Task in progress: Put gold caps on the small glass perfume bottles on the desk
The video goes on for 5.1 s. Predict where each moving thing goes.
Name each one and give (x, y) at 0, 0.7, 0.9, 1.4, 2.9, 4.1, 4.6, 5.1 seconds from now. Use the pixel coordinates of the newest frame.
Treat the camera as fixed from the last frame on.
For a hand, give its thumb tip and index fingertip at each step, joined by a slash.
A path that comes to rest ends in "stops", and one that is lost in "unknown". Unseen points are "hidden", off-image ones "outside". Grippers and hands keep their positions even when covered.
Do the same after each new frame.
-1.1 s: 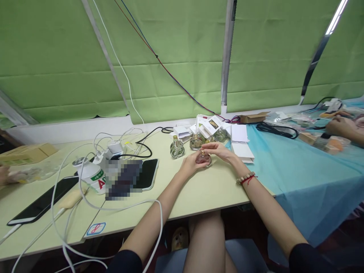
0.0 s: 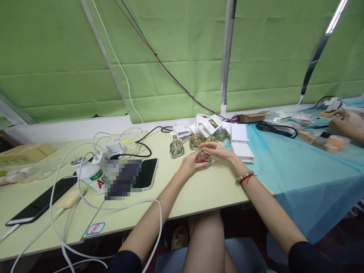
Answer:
gold bottle cap: hidden (208, 143) (207, 145) (206, 148) (204, 150) hidden hidden hidden
left hand: (209, 164)/(205, 155) (204, 152)/(206, 149) (204, 152)/(206, 149) (206, 154)/(205, 149) (208, 157)/(208, 157) (206, 158)/(206, 153) (206, 160)/(203, 150) (204, 160)/(205, 152)
right hand: (205, 150)/(200, 147) (208, 151)/(205, 145) (209, 150)/(205, 147) (205, 140)/(201, 141) (202, 133)/(194, 134) (182, 152)/(189, 152) (188, 129)/(184, 139) (212, 126)/(199, 130)

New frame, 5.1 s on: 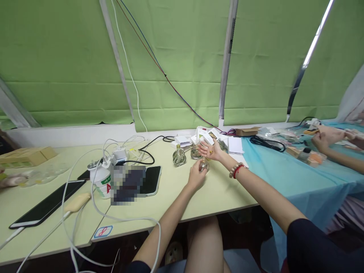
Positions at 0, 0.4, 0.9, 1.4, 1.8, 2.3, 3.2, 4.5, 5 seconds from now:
left hand: (205, 168)/(206, 161) (211, 160)/(212, 151) (213, 153)/(213, 150) (208, 161)/(202, 155) (207, 162)/(207, 161) (208, 165)/(207, 162) (208, 165)/(207, 163) (208, 166)/(206, 163) (207, 167)/(207, 168)
right hand: (213, 138)/(201, 141) (217, 145)/(208, 147) (213, 143)/(208, 147) (202, 156)/(200, 154) (200, 160)/(199, 158) (202, 164)/(198, 155) (203, 163)/(197, 152) (186, 155)/(189, 155) unknown

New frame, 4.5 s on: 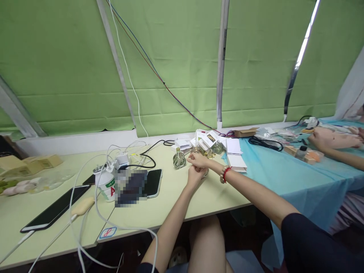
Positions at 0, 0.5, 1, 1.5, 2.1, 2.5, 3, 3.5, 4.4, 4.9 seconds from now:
pink glass perfume bottle: (204, 172) (203, 171) (202, 170) (202, 170) (202, 168) (202, 168) (202, 168) (202, 168) (201, 165) (201, 165)
small gold spray nozzle: hidden hidden hidden hidden hidden hidden hidden (198, 141) (200, 157) (200, 159)
left hand: (207, 168)/(205, 165) (206, 168)/(207, 170) (205, 169)/(206, 166) (205, 169)/(205, 165) (206, 168)/(203, 161) (207, 162)/(205, 155) (200, 144)/(200, 144) (198, 140)/(200, 140) (208, 165)/(204, 161) (207, 165)/(206, 162)

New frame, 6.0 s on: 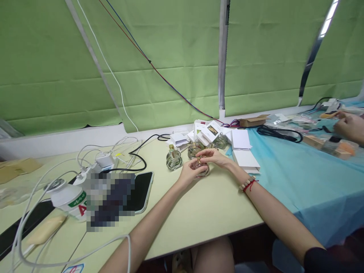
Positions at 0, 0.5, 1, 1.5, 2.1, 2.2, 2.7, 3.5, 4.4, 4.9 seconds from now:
pink glass perfume bottle: (200, 168) (200, 167) (201, 167) (201, 166) (200, 166) (200, 166) (202, 168) (185, 162) (180, 166) (180, 166)
amber glass perfume bottle: (195, 151) (195, 151) (195, 151) (195, 151) (195, 151) (195, 151) (195, 151) (195, 152) (201, 165) (202, 167)
gold bottle cap: hidden (207, 154) (200, 155) (198, 160) (199, 160) (199, 160) (200, 158) (186, 159) (179, 157) (179, 157)
left hand: (209, 167)/(206, 164) (209, 166)/(206, 162) (209, 166)/(206, 160) (208, 166)/(203, 157) (208, 165)/(203, 157) (208, 165)/(202, 157) (209, 166)/(205, 163) (193, 161)/(186, 155) (204, 166)/(198, 154) (206, 166)/(205, 163)
right hand: (200, 160)/(196, 156) (207, 156)/(208, 154) (199, 149)/(198, 151) (195, 155)/(196, 158) (195, 155)/(195, 156) (195, 155)/(195, 155) (199, 151)/(196, 149) (199, 153)/(197, 147) (209, 145)/(206, 148) (220, 150)/(216, 148)

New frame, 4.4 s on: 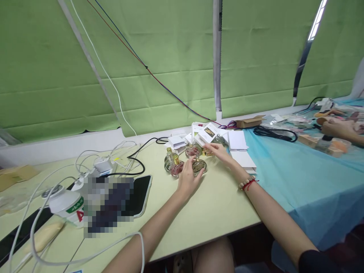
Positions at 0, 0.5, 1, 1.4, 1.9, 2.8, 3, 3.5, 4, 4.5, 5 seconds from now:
gold bottle cap: (206, 152) (206, 152) (206, 152) (206, 152) (206, 152) (206, 152) (210, 152) (206, 152) (197, 157) (199, 163) (198, 160)
small gold spray nozzle: hidden hidden hidden (203, 150) (198, 163) (198, 162) (198, 162) (199, 162) hidden hidden hidden
left hand: (202, 168)/(196, 156) (204, 168)/(202, 165) (198, 173)/(203, 171) (197, 174)/(201, 168) (197, 173)/(203, 166) (198, 174)/(202, 167) (198, 173)/(202, 166) (197, 174)/(202, 167) (198, 174)/(201, 167) (199, 173)/(201, 167) (206, 171)/(202, 166)
right hand: (206, 147)/(204, 150) (218, 151)/(214, 150) (216, 153)/(213, 153) (204, 151)/(202, 149) (199, 163)/(197, 161) (215, 139)/(214, 138) (211, 153)/(211, 150) (207, 152)/(206, 150) (198, 159)/(194, 152) (201, 147)/(197, 150) (193, 166)/(195, 166)

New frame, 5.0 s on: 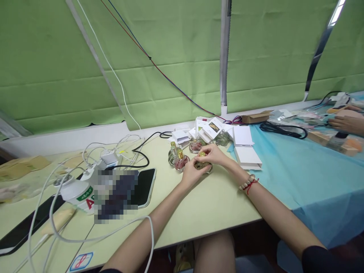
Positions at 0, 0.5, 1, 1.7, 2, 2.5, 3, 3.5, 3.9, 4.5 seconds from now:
amber glass perfume bottle: (204, 166) (191, 166) (187, 166) (182, 166) stops
pink glass perfume bottle: (196, 146) (194, 148) (199, 147) (205, 166) stops
gold bottle cap: (202, 155) hidden hidden (181, 157) stops
small gold spray nozzle: hidden hidden hidden hidden hidden hidden (208, 148) (204, 150) (203, 157) (204, 157)
left hand: (210, 166)/(205, 161) (191, 164)/(191, 147) (199, 163)/(200, 152) (212, 167)/(206, 158) (212, 166)/(208, 162) (212, 166)/(208, 163) (211, 165)/(206, 160) stops
right hand: (197, 160)/(199, 160) (196, 150)/(196, 141) (196, 148)/(200, 149) (225, 162)/(221, 160) (215, 150)/(213, 146) (214, 150)/(217, 149) (209, 150)/(208, 149) (204, 152)/(201, 150) (203, 159)/(201, 156) (211, 138)/(206, 138)

